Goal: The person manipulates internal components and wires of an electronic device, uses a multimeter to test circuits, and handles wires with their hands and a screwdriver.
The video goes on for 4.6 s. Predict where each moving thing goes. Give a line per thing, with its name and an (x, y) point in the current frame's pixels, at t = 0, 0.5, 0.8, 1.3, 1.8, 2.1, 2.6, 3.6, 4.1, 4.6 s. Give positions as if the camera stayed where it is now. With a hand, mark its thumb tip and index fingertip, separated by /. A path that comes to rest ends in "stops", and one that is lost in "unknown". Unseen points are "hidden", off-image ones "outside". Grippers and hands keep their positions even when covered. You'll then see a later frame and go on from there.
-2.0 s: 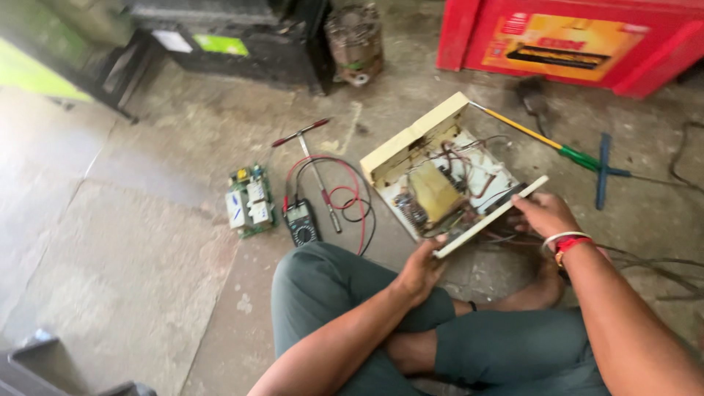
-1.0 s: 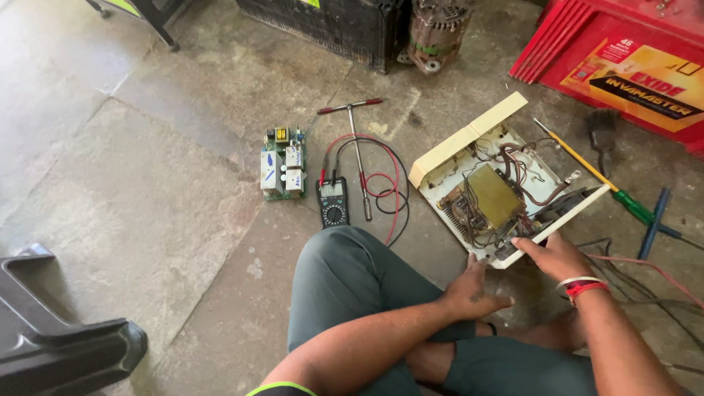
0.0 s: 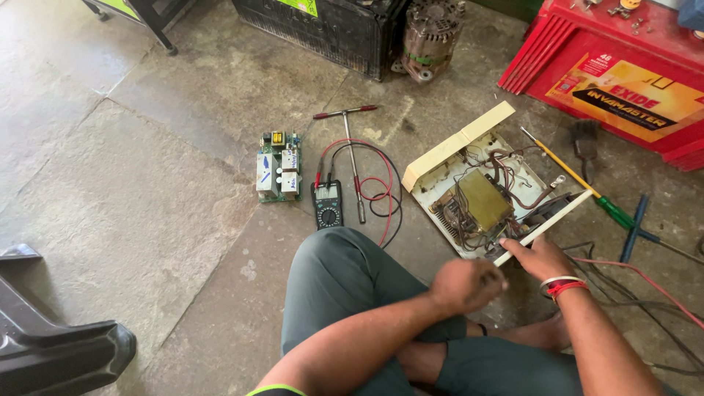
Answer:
open cream inverter chassis with transformer: (492, 191) (495, 191) (492, 191) (505, 206) (501, 202) (499, 205) (497, 208) (502, 204) (502, 209) (501, 203)
black multimeter probe lead: (392, 200) (392, 200) (392, 200) (392, 200) (392, 200) (395, 198) (392, 203) (392, 215) stops
red multimeter probe lead: (374, 188) (374, 188) (374, 188) (374, 188) (374, 188) (371, 165) (371, 167) (377, 198) stops
left hand: (501, 288)/(497, 282) (431, 165)/(405, 156) (430, 165)/(409, 169) (457, 210)/(416, 197) (389, 164)/(366, 172) (394, 192)/(380, 195) (398, 200)/(385, 197) (331, 200)/(309, 186) (341, 207)/(322, 194) (335, 202)/(315, 204)
right hand: (504, 242)/(525, 234) (506, 242)/(518, 223) (509, 244)/(516, 235) (543, 253)/(546, 250) (537, 243)/(543, 231) (533, 242)/(544, 231) (532, 246)/(540, 234) (542, 236)/(549, 236) (541, 238)/(550, 236) (538, 232)/(548, 228)

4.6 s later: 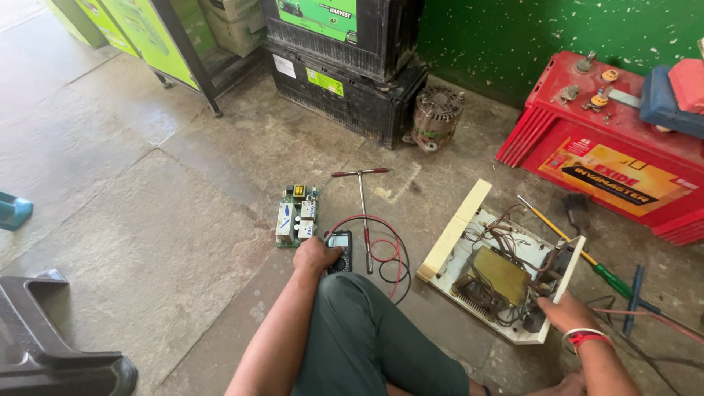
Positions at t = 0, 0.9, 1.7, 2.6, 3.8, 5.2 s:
black multimeter probe lead: (397, 266) (463, 306) (486, 328) (478, 314) (424, 290) (377, 323)
red multimeter probe lead: (384, 250) (430, 256) (408, 288) (422, 266) (423, 288) (423, 288)
dark paintbrush: (576, 209) (576, 209) (576, 209) (576, 209) (576, 209) (521, 218)
left hand: (342, 250)/(323, 251) (465, 313)/(469, 301) (483, 323)/(488, 316) (463, 318)/(470, 305) (412, 222)/(412, 235) (409, 246)/(396, 253)
right hand: (538, 299)/(548, 295) (482, 354)/(478, 307) (510, 346)/(504, 330) (488, 325)/(486, 327) (426, 394)/(430, 364) (536, 239)/(531, 234)

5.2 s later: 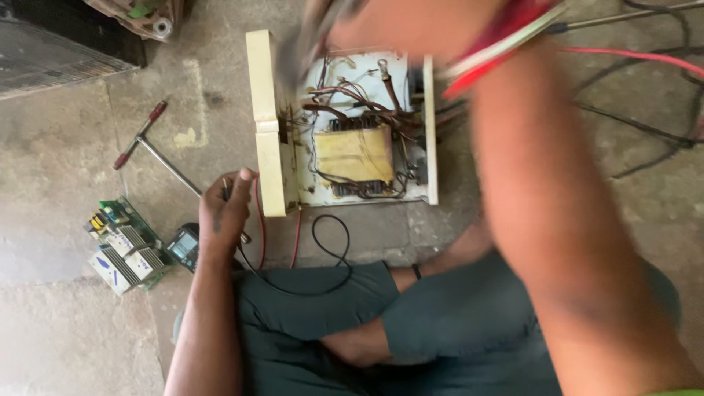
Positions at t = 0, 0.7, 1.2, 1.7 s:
dark paintbrush: (303, 46) (295, 118) hidden hidden
right hand: (359, 45)/(350, 40) (306, 117)/(295, 117) (287, 106)/(284, 109) unknown

